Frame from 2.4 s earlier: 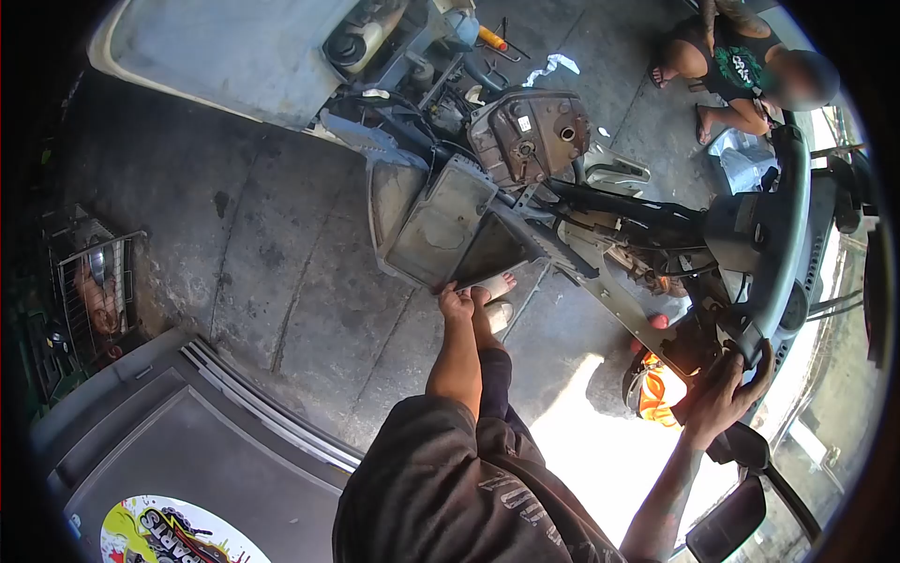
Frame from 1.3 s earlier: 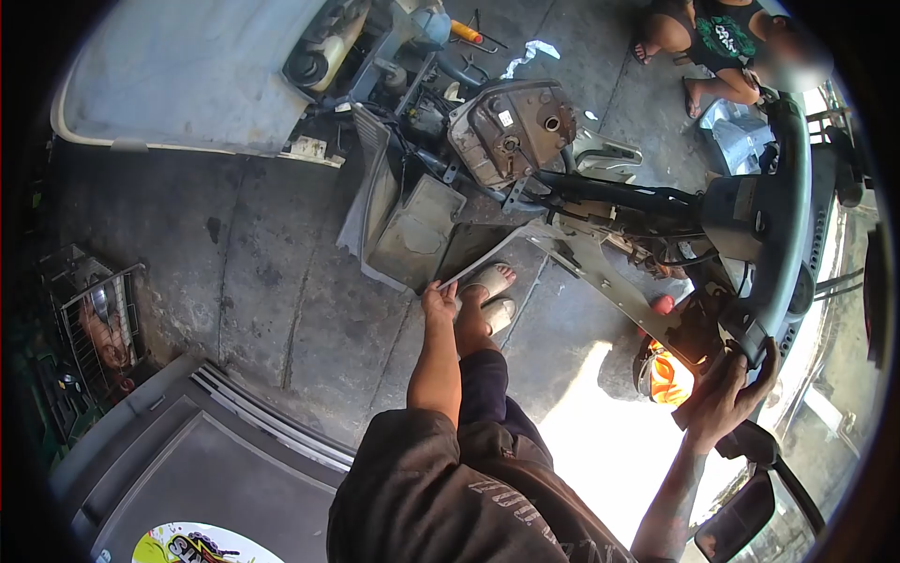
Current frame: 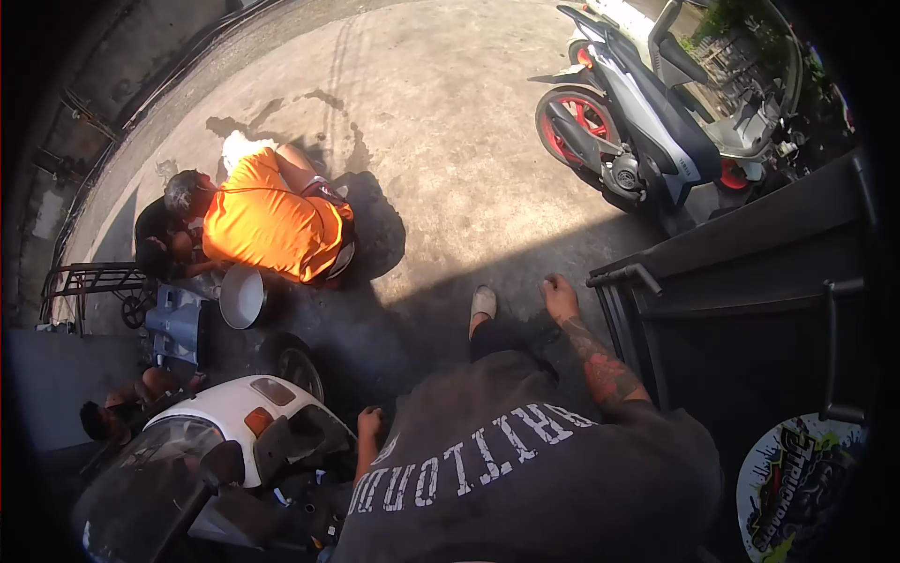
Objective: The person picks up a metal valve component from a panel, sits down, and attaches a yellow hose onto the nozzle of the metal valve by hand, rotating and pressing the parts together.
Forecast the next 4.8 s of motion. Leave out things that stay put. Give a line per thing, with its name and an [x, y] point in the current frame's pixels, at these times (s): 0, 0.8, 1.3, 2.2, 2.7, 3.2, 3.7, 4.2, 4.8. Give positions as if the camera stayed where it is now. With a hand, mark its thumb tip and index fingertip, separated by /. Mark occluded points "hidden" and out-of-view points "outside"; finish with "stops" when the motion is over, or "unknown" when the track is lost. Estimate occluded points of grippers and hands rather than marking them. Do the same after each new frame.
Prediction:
metal valve with yellow hose: hidden hidden hidden hidden [597, 2] outside outside stops
left hand: [380, 409]/[382, 408] [372, 116]/[370, 120] [411, 36]/[409, 42] outside outside/[600, 3] outside outside stops
right hand: [540, 280]/[544, 276] [543, 144]/[544, 151] [520, 38]/[521, 44] [535, 23]/[534, 25] outside outside outside stops

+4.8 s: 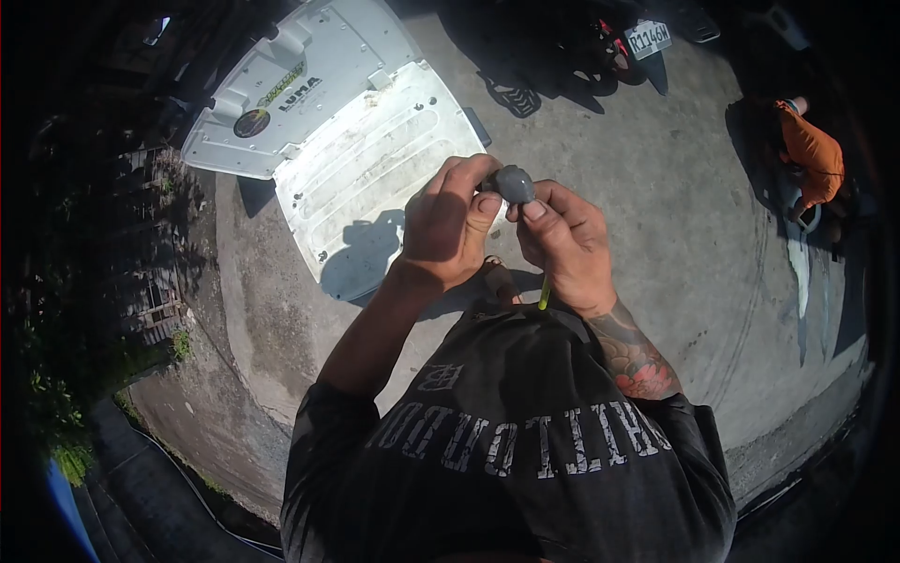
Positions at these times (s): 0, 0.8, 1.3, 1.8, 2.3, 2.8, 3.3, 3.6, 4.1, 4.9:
metal valve with yellow hose: [515, 187] [654, 202] [777, 217] [812, 196] [818, 108] hidden hidden hidden hidden hidden
left hand: [499, 192]/[488, 163] [642, 158]/[632, 211] [772, 222]/[769, 198] [811, 174]/[804, 197] [816, 108]/[812, 96] unknown
right hand: [527, 201]/[509, 216] [656, 215]/[636, 216] [780, 228]/[765, 236] [814, 203]/[805, 202] [821, 113]/[816, 117] unknown

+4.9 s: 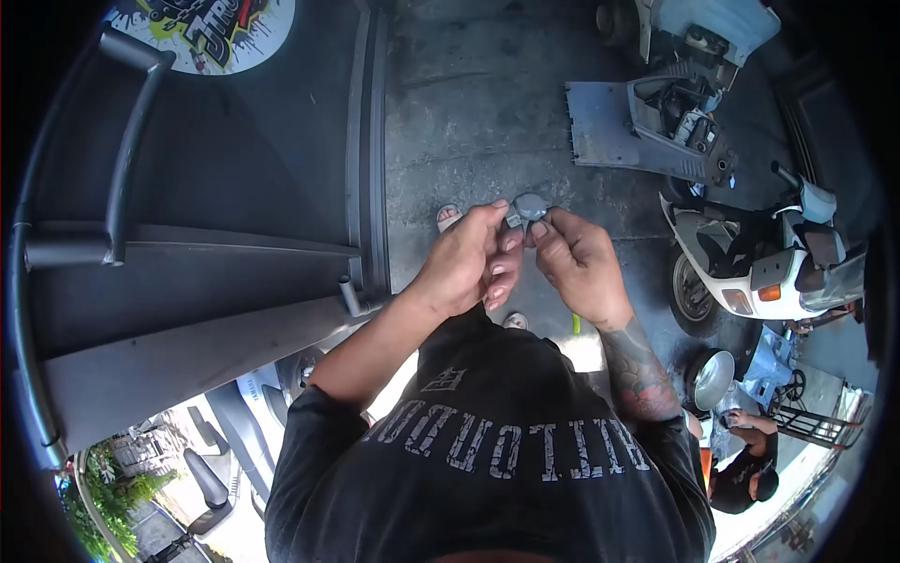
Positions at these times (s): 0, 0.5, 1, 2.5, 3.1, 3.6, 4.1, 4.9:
metal valve with yellow hose: [529, 210] outside outside hidden hidden hidden hidden hidden
left hand: [498, 203]/[510, 245] outside outside unknown
right hand: [535, 228]/[535, 249] outside/[451, 2] outside unknown

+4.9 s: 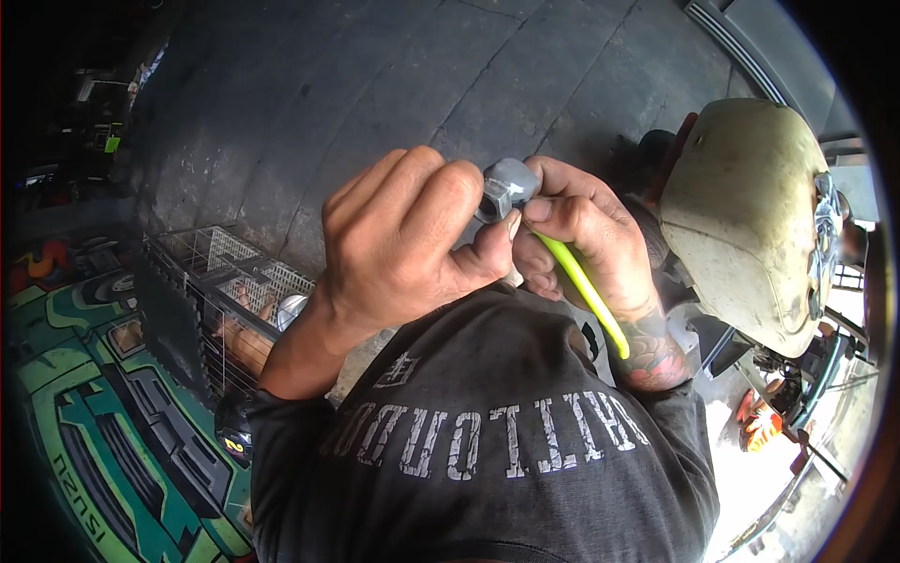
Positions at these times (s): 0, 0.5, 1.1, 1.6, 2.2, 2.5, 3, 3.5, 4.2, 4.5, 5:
metal valve with yellow hose: [508, 189] [517, 192] [517, 189] [519, 186] [526, 182] [514, 196] [527, 188] [534, 177] [547, 179] [548, 183] [542, 195]
left hand: [520, 213]/[465, 188] [540, 220]/[469, 205] [523, 203]/[469, 190] [511, 198]/[476, 188] [515, 190]/[510, 149] [513, 193]/[528, 145] [526, 191]/[533, 144] [537, 182]/[534, 136] [544, 192]/[562, 169] [526, 205]/[549, 188] [510, 206]/[550, 207]
right hand: [531, 199]/[525, 219] [546, 206]/[536, 223] [560, 202]/[533, 221] [556, 201]/[526, 228] [550, 209]/[542, 221] [541, 218]/[535, 219] [542, 219]/[542, 204] [552, 199]/[553, 202] [575, 199]/[566, 211] [575, 213]/[564, 224] [583, 221]/[569, 230]

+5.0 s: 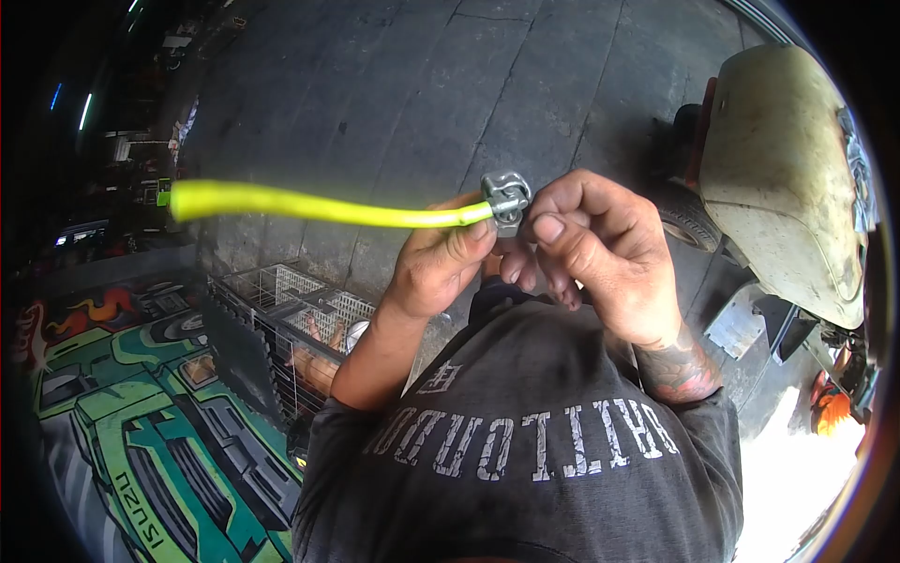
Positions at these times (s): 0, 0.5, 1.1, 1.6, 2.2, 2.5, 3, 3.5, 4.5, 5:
metal valve with yellow hose: [503, 203] [486, 213] [490, 216] [501, 217] [511, 223] [508, 226] [503, 236] [504, 244] [495, 249] [506, 233]
left hand: [474, 220]/[527, 210] [448, 231]/[515, 222] [453, 233]/[515, 216] [467, 234]/[528, 229] [474, 246]/[530, 224] [485, 252]/[529, 227] [503, 229]/[497, 183] [497, 239]/[486, 196] [500, 264]/[476, 232] [508, 246]/[491, 223]
right hand: [542, 220]/[533, 231] [536, 222]/[532, 210] [521, 225]/[528, 204] [530, 227]/[538, 202] [538, 232]/[543, 207] [540, 231]/[541, 208] [525, 259]/[521, 225] [529, 254]/[508, 229] [516, 270]/[496, 227] [524, 259]/[510, 216]

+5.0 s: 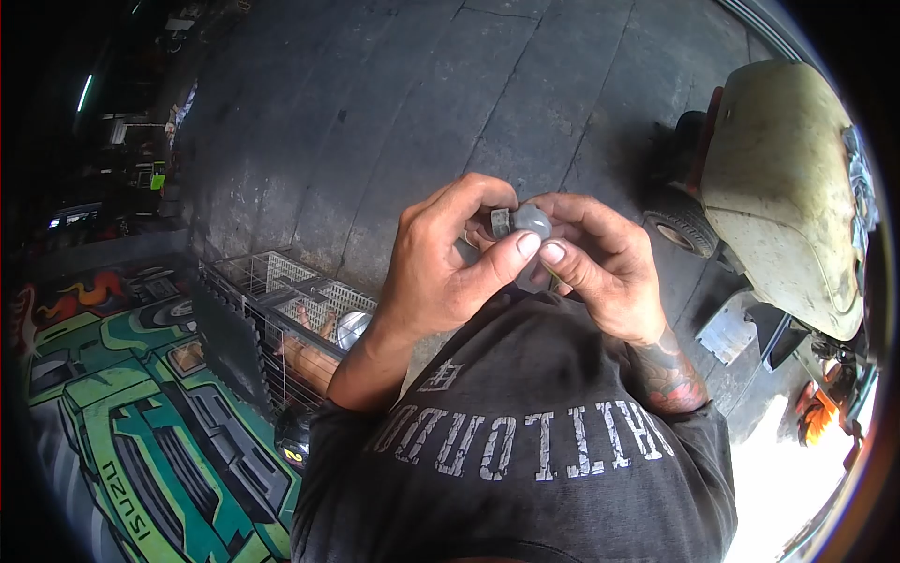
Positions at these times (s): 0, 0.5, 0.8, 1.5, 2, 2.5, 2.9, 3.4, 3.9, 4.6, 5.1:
metal valve with yellow hose: [527, 224] [537, 208] [539, 198] [543, 204] [539, 216] [527, 212] [518, 210] [516, 209] [523, 203] [563, 192] [549, 227]
left hand: [530, 236]/[512, 212] [522, 204]/[515, 199] [532, 202]/[520, 183] [531, 212]/[533, 174] [513, 230]/[534, 176] [496, 214]/[530, 169] [494, 209]/[524, 167] [502, 209]/[531, 176] [506, 205]/[537, 171] [545, 204]/[548, 178] [528, 230]/[533, 213]
right hand: [545, 250]/[531, 207] [553, 220]/[532, 197] [556, 221]/[540, 185] [557, 230]/[552, 183] [559, 242]/[544, 201] [554, 244]/[536, 196] [550, 246]/[526, 199] [563, 231]/[530, 207] [561, 226]/[539, 200] [584, 195]/[563, 179] [568, 231]/[552, 213]

